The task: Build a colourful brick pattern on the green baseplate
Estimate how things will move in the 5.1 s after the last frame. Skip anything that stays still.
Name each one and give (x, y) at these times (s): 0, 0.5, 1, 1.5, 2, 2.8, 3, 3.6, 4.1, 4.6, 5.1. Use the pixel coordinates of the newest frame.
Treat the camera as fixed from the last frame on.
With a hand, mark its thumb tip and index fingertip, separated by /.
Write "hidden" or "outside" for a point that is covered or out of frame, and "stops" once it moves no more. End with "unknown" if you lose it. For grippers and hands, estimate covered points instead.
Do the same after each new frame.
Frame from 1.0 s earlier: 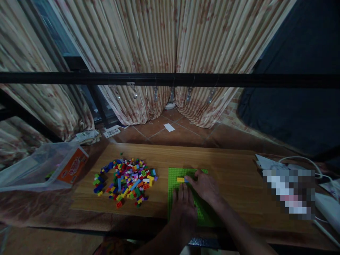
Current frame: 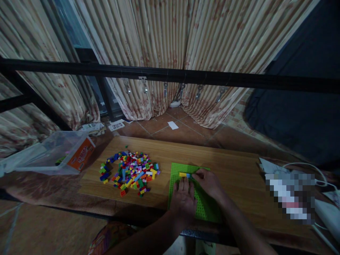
left hand: (198, 200)/(192, 184) (198, 199)/(192, 183) (198, 201)/(193, 184) (192, 190)/(188, 175) (189, 191)/(188, 175) (188, 193)/(187, 175) (189, 193)/(188, 175) (196, 195)/(188, 175) (197, 197)/(190, 175) (193, 195)/(187, 175) (128, 152)/(130, 145)
right hand: (194, 175)/(195, 176) (195, 179)/(193, 177) (196, 180)/(194, 176) (193, 174)/(190, 176) (192, 179)/(189, 181) (191, 178)/(188, 181) (190, 179)/(187, 180) (193, 177)/(190, 181) (197, 179)/(193, 176) stops

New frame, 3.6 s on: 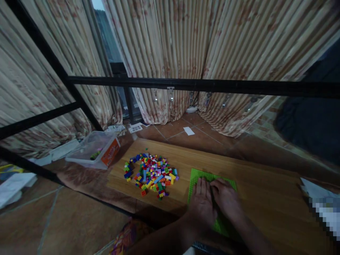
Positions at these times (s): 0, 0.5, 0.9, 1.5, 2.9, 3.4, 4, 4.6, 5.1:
dark blue brick: hidden hidden hidden hidden (188, 200) (183, 191) stops
left hand: (218, 208)/(209, 184) (220, 210)/(211, 185) (215, 207)/(209, 184) (151, 154)/(152, 147) (183, 201)/(186, 199) (179, 193)/(181, 181) (129, 174)/(121, 175) (147, 185)/(144, 178) (171, 192)/(172, 181)
right hand: (214, 187)/(210, 191) (219, 190)/(213, 186) (220, 191)/(213, 186) (220, 190)/(213, 185) (203, 192)/(198, 188) (197, 196)/(192, 194) (196, 197)/(192, 195) (194, 198)/(189, 198) (191, 201)/(186, 201)

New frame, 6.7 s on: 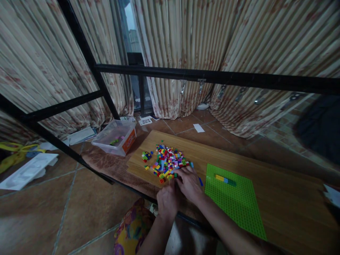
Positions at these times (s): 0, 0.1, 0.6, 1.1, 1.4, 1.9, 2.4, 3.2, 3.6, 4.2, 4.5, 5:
dark blue brick: (201, 182) (201, 182) (201, 182) (201, 182) (201, 182) (201, 182) (201, 182) (201, 182) (201, 182) (198, 179) (220, 183) (221, 180)
small orange brick: hidden hidden hidden hidden (179, 181) (223, 184) (243, 187) (227, 186) (202, 187) (198, 187) stops
dark green brick: hidden hidden (204, 172) (197, 174) stops
left hand: (176, 186)/(175, 187) (176, 186)/(175, 187) (162, 183)/(162, 183) (163, 181)/(162, 182) (181, 182)/(179, 183) (223, 183)/(222, 192) (223, 206)/(224, 194) (224, 198)/(228, 194) (195, 161)/(197, 161) (194, 160)/(197, 160) (211, 174)/(214, 174) (219, 182)/(220, 175)
right hand: (177, 179)/(173, 175) (176, 179)/(173, 176) (203, 173)/(202, 174) (194, 173)/(193, 171) (198, 174)/(195, 170) (223, 188)/(219, 184) (243, 190)/(240, 188) (228, 189)/(224, 186) (203, 191)/(201, 187) (201, 185)/(196, 178) (222, 188)/(218, 179) (227, 185)/(224, 175)

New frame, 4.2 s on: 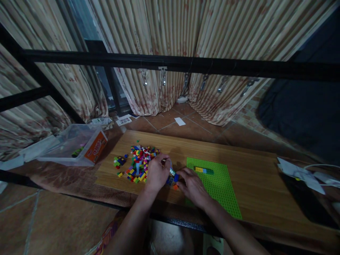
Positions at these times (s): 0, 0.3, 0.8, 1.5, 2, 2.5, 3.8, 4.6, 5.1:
dark blue brick: (176, 178) (197, 177) (198, 173) stops
left hand: (168, 159)/(171, 158) (187, 171)/(189, 169) (196, 176)/(197, 168) (196, 178)/(197, 169) (197, 176)/(198, 172) (198, 176)/(200, 176) (197, 177)/(200, 176) (191, 176)/(194, 168) (193, 177)/(196, 167)
right hand: (179, 183)/(174, 176) (199, 181)/(194, 173) (204, 177)/(201, 168) (202, 173)/(203, 167) (202, 173)/(203, 167) (202, 173)/(202, 167) (200, 172)/(202, 168) stops

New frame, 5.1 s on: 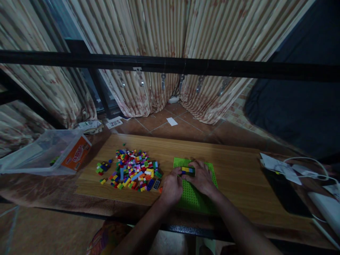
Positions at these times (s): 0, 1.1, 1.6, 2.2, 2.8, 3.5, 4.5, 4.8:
grey brick: (157, 184) (157, 184) (157, 184) (157, 184) (186, 171) (184, 179) stops
left hand: (179, 178)/(182, 168) (149, 155)/(149, 149) (151, 156)/(152, 151) (151, 156)/(153, 152) (158, 160)/(160, 157) (178, 179)/(182, 173) stops
right hand: (184, 175)/(188, 167) (168, 190)/(166, 185) (160, 197)/(159, 193) (157, 189)/(158, 182) (186, 176)/(186, 169) (186, 185)/(183, 175) (187, 182)/(186, 178) (188, 180)/(186, 183)

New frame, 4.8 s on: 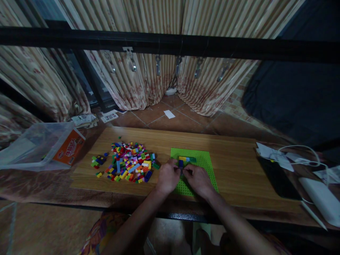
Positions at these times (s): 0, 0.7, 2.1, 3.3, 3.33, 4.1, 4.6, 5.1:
left hand: (178, 170)/(179, 162) (178, 170)/(179, 163) (181, 178)/(182, 167) (186, 180)/(186, 171) (186, 180)/(186, 171) (176, 175)/(177, 169) (176, 174)/(179, 169) (180, 178)/(180, 173)
right hand: (185, 170)/(183, 173) (186, 170)/(182, 172) (204, 160)/(198, 162) (195, 167)/(188, 160) (195, 167)/(188, 160) (183, 172)/(180, 171) (182, 173)/(180, 172) (182, 173)/(179, 174)

